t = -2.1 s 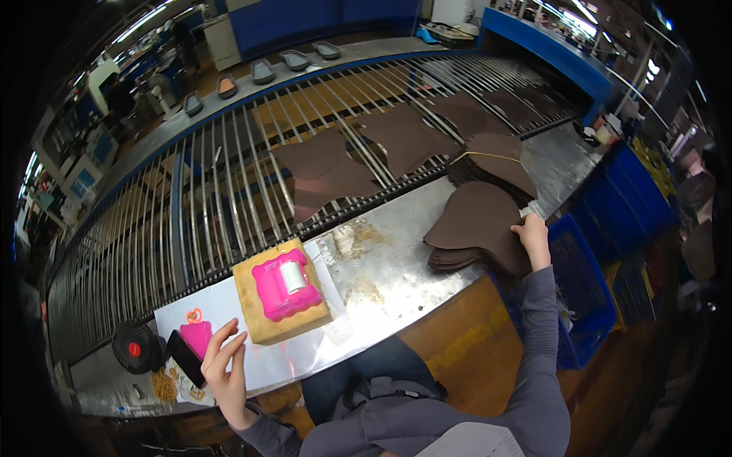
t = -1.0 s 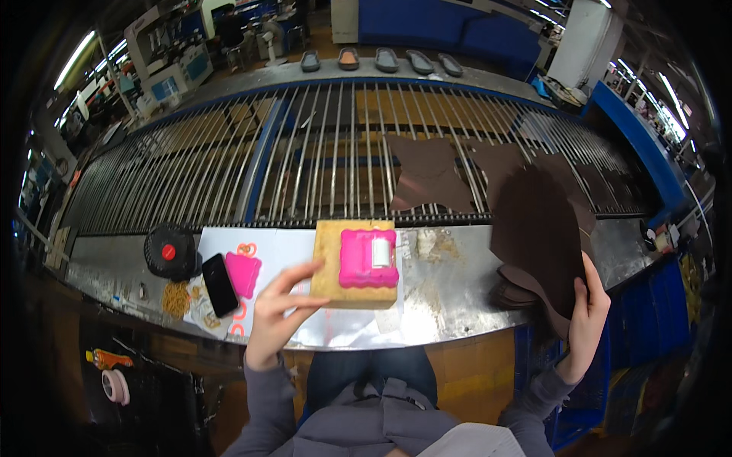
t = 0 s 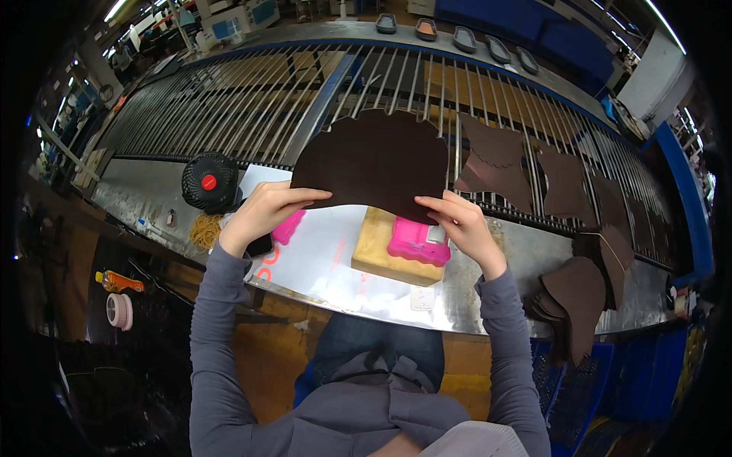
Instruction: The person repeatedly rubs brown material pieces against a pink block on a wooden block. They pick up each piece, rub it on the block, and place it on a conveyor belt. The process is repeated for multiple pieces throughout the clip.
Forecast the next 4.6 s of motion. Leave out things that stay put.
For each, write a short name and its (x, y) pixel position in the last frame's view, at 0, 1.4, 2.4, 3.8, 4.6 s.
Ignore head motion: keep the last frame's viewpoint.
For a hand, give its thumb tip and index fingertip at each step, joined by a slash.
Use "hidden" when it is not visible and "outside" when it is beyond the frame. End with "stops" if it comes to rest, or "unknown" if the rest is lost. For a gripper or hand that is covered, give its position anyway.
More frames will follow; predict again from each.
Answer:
brown material piece: (372, 162) (545, 215) (494, 150) (514, 159) (514, 159)
brown material piece: (575, 297) (575, 297) (575, 297) (581, 292) (620, 288)
left hand: (306, 206)/(328, 191) (466, 186)/(496, 190) (282, 219)/(284, 207) (323, 261)/(329, 248) (382, 267)/(394, 254)
right hand: (434, 215)/(420, 197) (565, 230)/(566, 208) (516, 167)/(527, 159) (573, 326)/(586, 336) (587, 304)/(593, 279)

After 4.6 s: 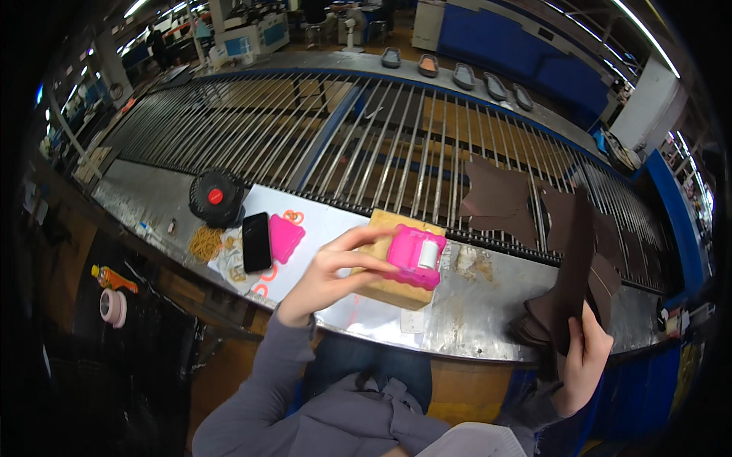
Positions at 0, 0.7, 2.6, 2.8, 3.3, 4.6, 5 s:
brown material piece: (574, 268) (452, 152) (471, 242) (505, 246) (536, 182) (441, 185) (453, 179)
brown material piece: (546, 311) (546, 311) (546, 311) (546, 311) (546, 311) (556, 344) (561, 337)
left hand: (381, 283)/(393, 272) (376, 187)/(392, 166) (399, 244)/(421, 240) (438, 250)/(461, 245) (484, 193)/(508, 181) (405, 171)/(411, 158) (433, 202)/(446, 199)
right hand: (572, 323)/(577, 299) (472, 185)/(448, 175) (480, 284)/(478, 273) (510, 295)/(508, 284) (607, 218)/(591, 198) (563, 382)/(577, 377) (564, 377)/(580, 369)

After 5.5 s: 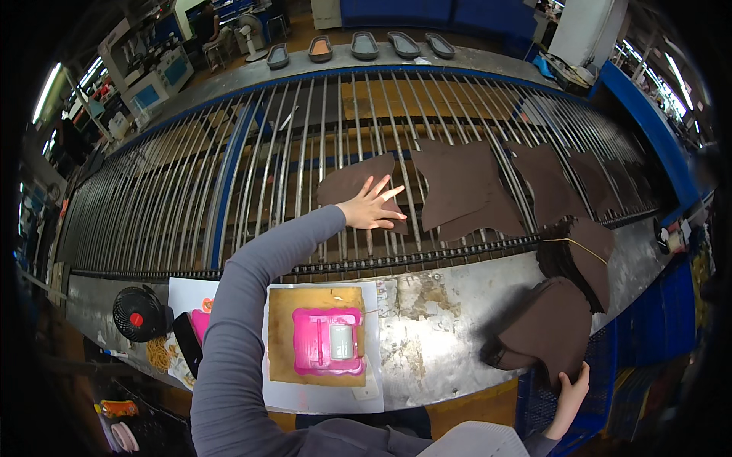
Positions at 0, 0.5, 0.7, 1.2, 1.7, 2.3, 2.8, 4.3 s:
brown material piece: (360, 186) (363, 190) (368, 210) stops
brown material piece: (550, 326) (551, 322) (550, 316) (629, 294) (251, 302) (235, 276) (238, 283) (413, 302)
left hand: (388, 229)/(402, 218) (370, 155)/(403, 176) (307, 171)/(354, 186) (288, 349)/(286, 330) (226, 401)/(172, 340) (225, 357)/(222, 338) (208, 350)/(208, 338) (315, 334)/(334, 327)
right hand: (563, 377)/(579, 361) (563, 373)/(580, 358) (566, 368)/(578, 353) (627, 365)/(639, 349) (427, 361)/(412, 332) (345, 323)/(326, 313) (335, 326)/(313, 323) (450, 338)/(442, 335)

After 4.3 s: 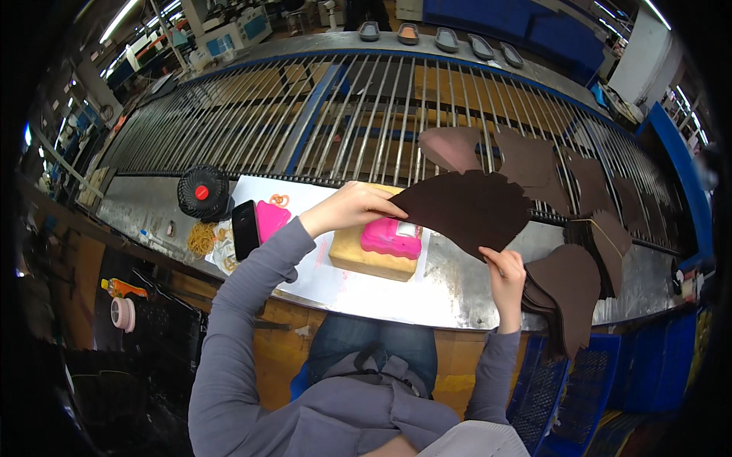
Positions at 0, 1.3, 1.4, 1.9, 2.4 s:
brown material piece: (469, 209) (449, 157) stops
brown material piece: (565, 287) (565, 287) (565, 287) (567, 288) (581, 279)
left hand: (385, 218)/(404, 214) (407, 174)/(412, 173) (400, 164)/(405, 163) (314, 204)/(322, 194) (329, 251)/(329, 238)
right hand: (489, 258)/(484, 251) (491, 173)/(494, 170) (523, 183)/(527, 174) (576, 332)/(591, 331) (601, 309)/(609, 298)

